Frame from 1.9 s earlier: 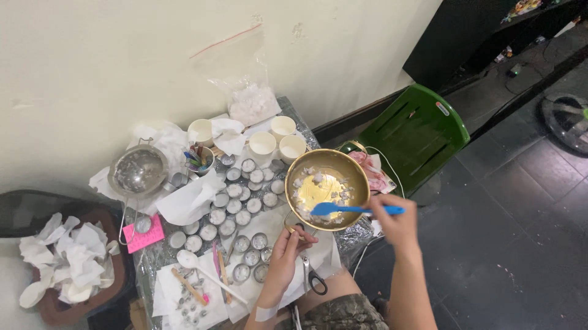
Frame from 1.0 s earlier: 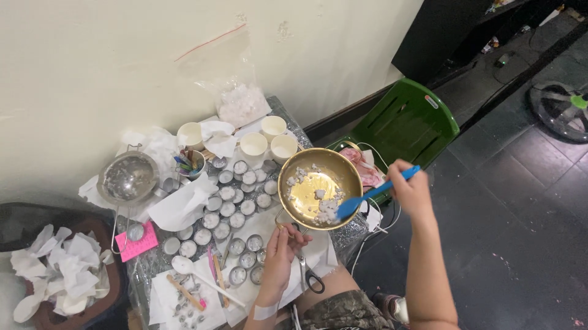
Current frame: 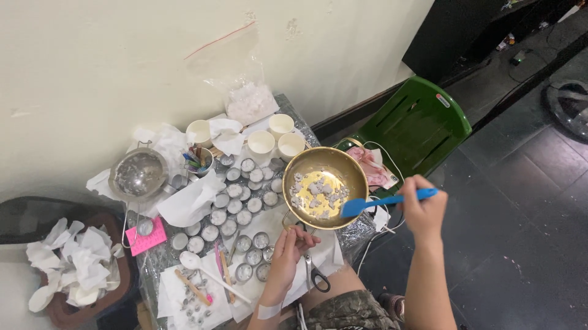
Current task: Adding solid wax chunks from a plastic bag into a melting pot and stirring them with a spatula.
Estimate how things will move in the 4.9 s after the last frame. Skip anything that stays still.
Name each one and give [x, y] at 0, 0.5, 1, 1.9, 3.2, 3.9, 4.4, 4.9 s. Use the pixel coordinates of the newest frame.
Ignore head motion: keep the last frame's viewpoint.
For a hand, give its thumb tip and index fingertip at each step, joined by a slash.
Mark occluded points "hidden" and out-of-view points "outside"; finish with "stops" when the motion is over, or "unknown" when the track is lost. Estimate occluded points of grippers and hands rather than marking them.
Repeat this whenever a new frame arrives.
blue spatula: [386, 201] [348, 167] [359, 174] [378, 184] [377, 179] [360, 203] [340, 193] [352, 194]
gold melting pot: [325, 188] [326, 189] [323, 187] [321, 188] [312, 182] [322, 185] stops
left hand: [291, 230]/[301, 237] [292, 231]/[302, 238] [290, 231]/[300, 238] [290, 233]/[301, 240] [287, 231]/[298, 236] [290, 229]/[301, 236] [278, 219]/[287, 227] [281, 220]/[288, 230]
right hand: [410, 178]/[401, 190] [368, 155]/[365, 165] [378, 156]/[375, 171] [394, 172]/[393, 176] [382, 165]/[385, 173] [371, 179]/[371, 188] [355, 189]/[359, 188] [359, 185]/[367, 193]

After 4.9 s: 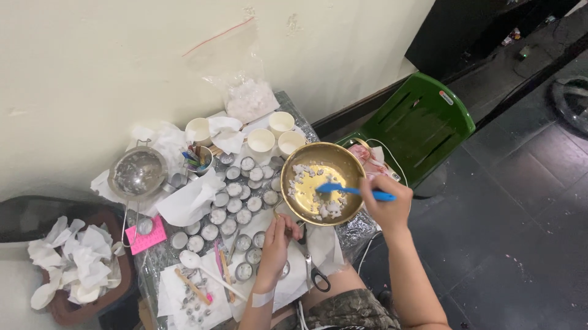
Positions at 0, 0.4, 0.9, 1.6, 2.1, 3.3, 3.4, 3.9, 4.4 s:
blue spatula: [353, 191] [359, 175] [339, 195] [358, 181] [334, 189] [339, 181] [359, 184] [363, 184] [360, 179]
left hand: [281, 217]/[289, 227] [283, 219]/[291, 227] [285, 220]/[294, 228] [285, 222]/[294, 229] [286, 221]/[295, 229] [295, 220]/[307, 225] [293, 220]/[308, 220] [288, 234]/[293, 224] [187, 212]/[184, 202]
right hand: [360, 181]/[369, 190] [368, 173]/[371, 177] [351, 183]/[353, 192] [367, 160]/[365, 163] [342, 183]/[349, 187] [348, 170]/[351, 171] [372, 165]/[370, 169] [381, 171]/[381, 180] [385, 175]/[381, 174]

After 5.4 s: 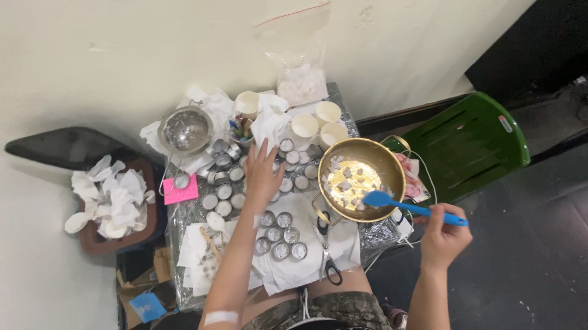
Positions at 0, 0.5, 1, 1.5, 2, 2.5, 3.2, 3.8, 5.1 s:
blue spatula: [412, 208] [376, 192] [414, 198] [381, 208] [392, 165] [368, 140] [373, 187] [361, 140] [402, 188]
left hand: [284, 167]/[277, 147] [318, 226]/[324, 229] [306, 208]/[313, 214] stops
right hand: [442, 205]/[438, 207] [400, 198]/[402, 196] [436, 184]/[437, 192] [420, 193]/[415, 204] [414, 164]/[418, 164] [387, 128]/[386, 128] [381, 177]/[378, 184] [381, 114]/[380, 119] [421, 170]/[419, 176]

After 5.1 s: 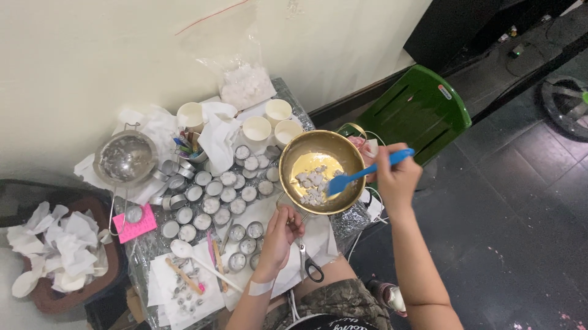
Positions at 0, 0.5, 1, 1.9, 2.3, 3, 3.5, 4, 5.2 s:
blue spatula: [367, 171] [365, 172] [345, 151] [346, 170] [333, 197] [334, 190] [348, 196] [344, 181] [333, 185]
right hand: [380, 149]/[380, 156] [367, 149]/[367, 156] [326, 140]/[344, 142] [342, 140]/[345, 146] [330, 203]/[344, 202] [339, 194]/[347, 198] [363, 181]/[367, 190] [349, 187]/[354, 191] [340, 187]/[348, 192]

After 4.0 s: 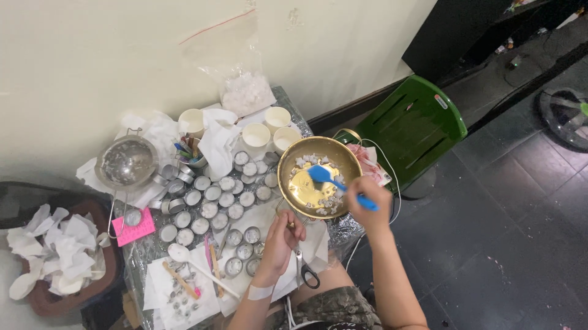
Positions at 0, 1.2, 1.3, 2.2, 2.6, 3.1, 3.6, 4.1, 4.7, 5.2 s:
blue spatula: [341, 186] [330, 191] [347, 192] [348, 160] [349, 171] [353, 146] [322, 159] [358, 141] [335, 203] [353, 203]
right hand: [346, 192]/[351, 196] [337, 192]/[345, 197] [355, 184]/[356, 188] [359, 149]/[361, 156] [355, 159]/[359, 168] [365, 121]/[360, 135] [327, 130]/[327, 147] [352, 116]/[358, 130] [337, 196]/[340, 198] [361, 187]/[365, 195]

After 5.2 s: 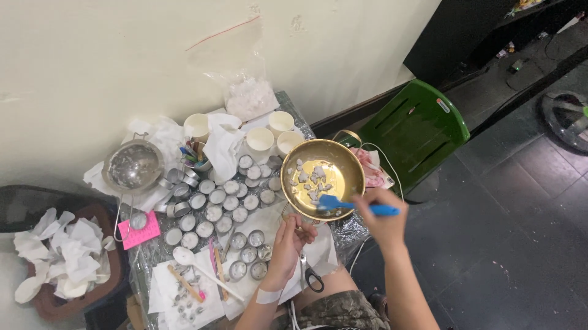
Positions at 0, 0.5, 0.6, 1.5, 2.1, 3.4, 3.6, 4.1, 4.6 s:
blue spatula: [356, 206] [340, 196] [360, 188] [375, 184] [344, 192] [367, 193] [380, 199] [384, 203] [389, 205]
right hand: [363, 191]/[367, 198] [337, 199]/[347, 201] [359, 184]/[369, 191] [379, 168]/[378, 177] [349, 193]/[357, 191] [377, 192]/[377, 193] [397, 192]/[391, 195] [401, 191]/[394, 200] [401, 188]/[395, 198]

